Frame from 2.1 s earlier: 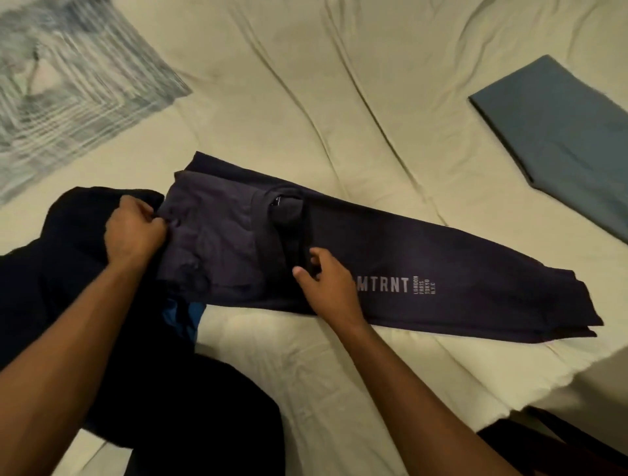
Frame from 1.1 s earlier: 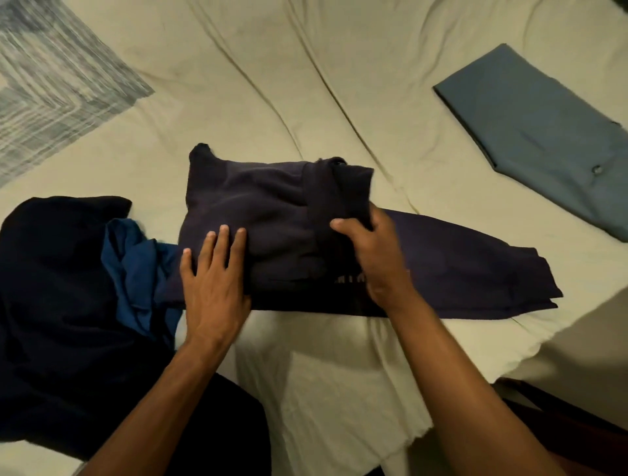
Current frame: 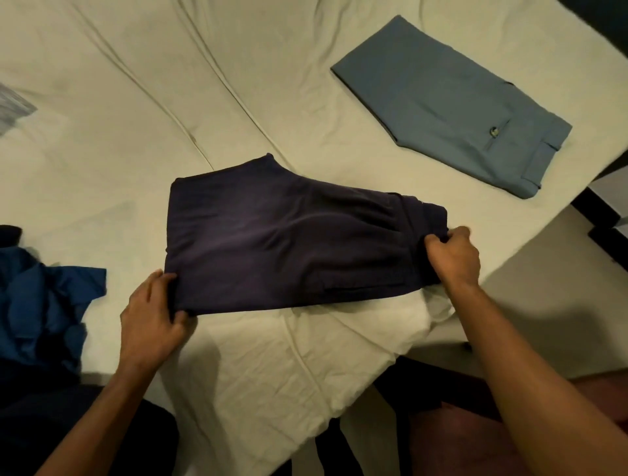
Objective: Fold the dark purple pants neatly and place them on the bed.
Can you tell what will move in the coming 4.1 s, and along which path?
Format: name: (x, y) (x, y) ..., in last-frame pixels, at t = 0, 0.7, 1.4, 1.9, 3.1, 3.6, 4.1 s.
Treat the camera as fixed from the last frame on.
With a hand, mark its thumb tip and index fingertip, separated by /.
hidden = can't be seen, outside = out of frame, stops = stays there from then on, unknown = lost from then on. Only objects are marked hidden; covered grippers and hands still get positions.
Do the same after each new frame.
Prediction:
dark purple sweatpants: (294, 243) (306, 241) (303, 235) (356, 237) (359, 243) (363, 230) (392, 219)
left hand: (192, 311)/(174, 279) (170, 262)/(162, 268) (230, 185)/(230, 186) (410, 236)/(416, 236) (334, 229)/(307, 228) (362, 187)/(360, 174) (381, 180)/(351, 188)
right hand: (430, 240)/(442, 241) (321, 226)/(338, 200) (319, 228)/(323, 213) (423, 223)/(414, 220) (410, 223)/(446, 214) (441, 230)/(444, 222) (455, 239)/(461, 237)

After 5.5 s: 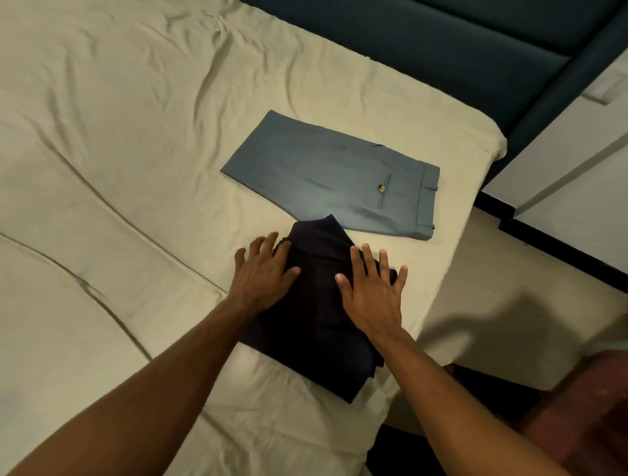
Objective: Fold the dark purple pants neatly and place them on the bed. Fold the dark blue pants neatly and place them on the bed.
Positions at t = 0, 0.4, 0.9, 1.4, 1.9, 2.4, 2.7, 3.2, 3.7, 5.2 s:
dark purple sweatpants: (314, 309) (315, 317) (315, 317) (315, 317) (315, 317) (315, 317) (315, 317) (315, 317) (315, 309) (383, 173)
gray-blue trousers: (334, 177) (334, 174) (334, 171) (333, 149) (382, 154) (398, 158) (401, 156) (270, 309) stops
left hand: (297, 265)/(289, 240) (259, 171)/(243, 162) (257, 140)/(247, 141) (259, 94)/(252, 96) (419, 193)/(414, 192) (369, 190)/(360, 170) (371, 188)/(364, 162) (317, 192)/(295, 179) (297, 268)/(290, 264) (346, 154)/(332, 171)
right hand: (341, 273)/(355, 250) (317, 190)/(333, 168) (311, 186)/(334, 167) (317, 172)/(335, 159) (431, 160)/(402, 173) (421, 187)/(419, 190) (393, 184)/(405, 164) (419, 209)/(439, 206) (363, 295)/(381, 294) (416, 181)/(425, 183)

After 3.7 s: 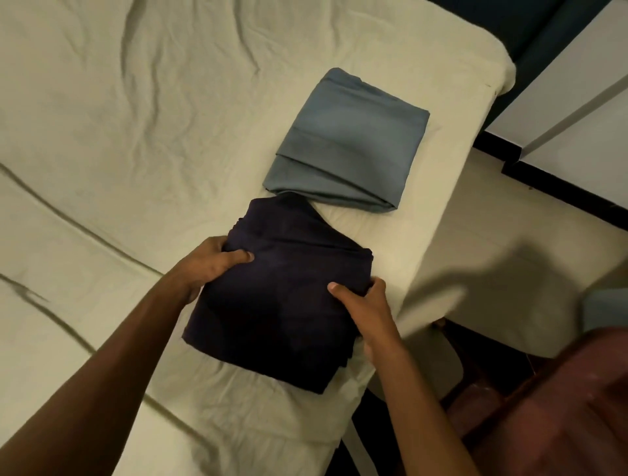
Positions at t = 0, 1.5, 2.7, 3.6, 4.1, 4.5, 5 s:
dark purple sweatpants: (285, 294) (346, 141) (353, 136) stops
left hand: (255, 255)/(250, 248) (310, 105)/(296, 128) outside outside unknown
right hand: (330, 282)/(354, 275) (397, 135)/(409, 136) outside unknown

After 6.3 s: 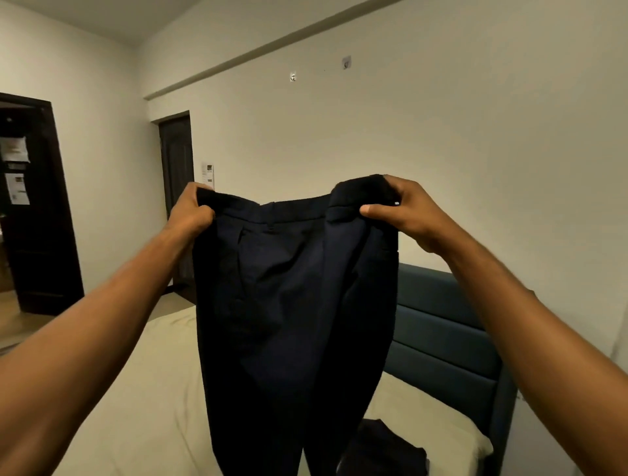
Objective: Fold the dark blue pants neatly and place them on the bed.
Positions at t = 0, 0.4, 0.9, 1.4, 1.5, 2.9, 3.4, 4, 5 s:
dark blue pants: (294, 339) (293, 370) (312, 397) (309, 379) (306, 381) (312, 337) (302, 367) (265, 343) (267, 338)
left hand: (208, 217)/(211, 196) (303, 216)/(311, 214) (257, 289)/(255, 292) (204, 241)/(210, 237) (205, 234)/(214, 229) (134, 56)/(142, 89) (205, 195)/(206, 202) (145, 117)/(183, 150) (205, 208)/(210, 214)
right hand: (363, 209)/(358, 190) (290, 221)/(306, 222) (329, 263)/(360, 262) (381, 280)/(409, 277) (383, 274)/(410, 271) (403, 120)/(433, 128) (397, 157)/(412, 160) (389, 160)/(383, 181) (337, 207)/(330, 219)

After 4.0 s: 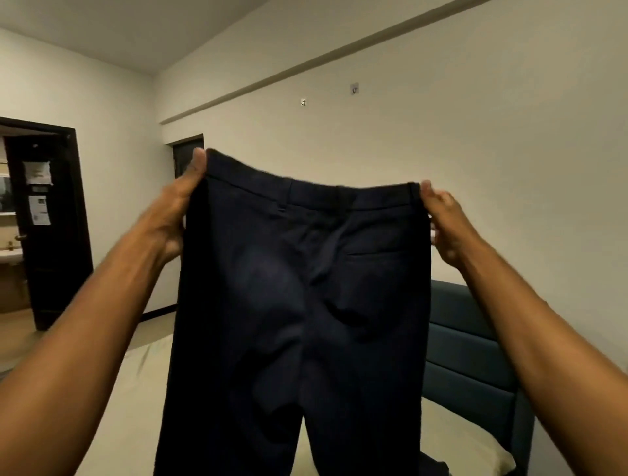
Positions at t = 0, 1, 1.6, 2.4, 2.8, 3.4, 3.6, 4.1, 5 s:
dark blue pants: (304, 348) (300, 343) (268, 289) outside outside outside outside outside outside
left hand: (217, 156)/(239, 181) (247, 228)/(250, 233) (208, 258)/(216, 251) outside outside outside outside outside outside
right hand: (412, 184)/(405, 201) (361, 225)/(354, 236) (332, 266)/(327, 266) outside outside outside outside outside outside

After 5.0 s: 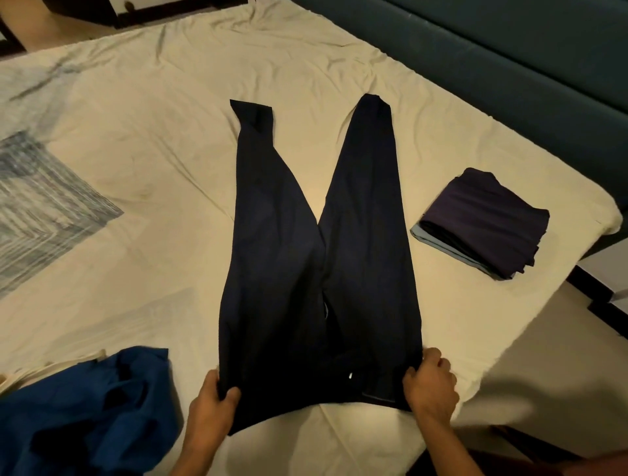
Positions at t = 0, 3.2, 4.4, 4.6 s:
dark blue pants: (320, 275) hidden (315, 286) (315, 288)

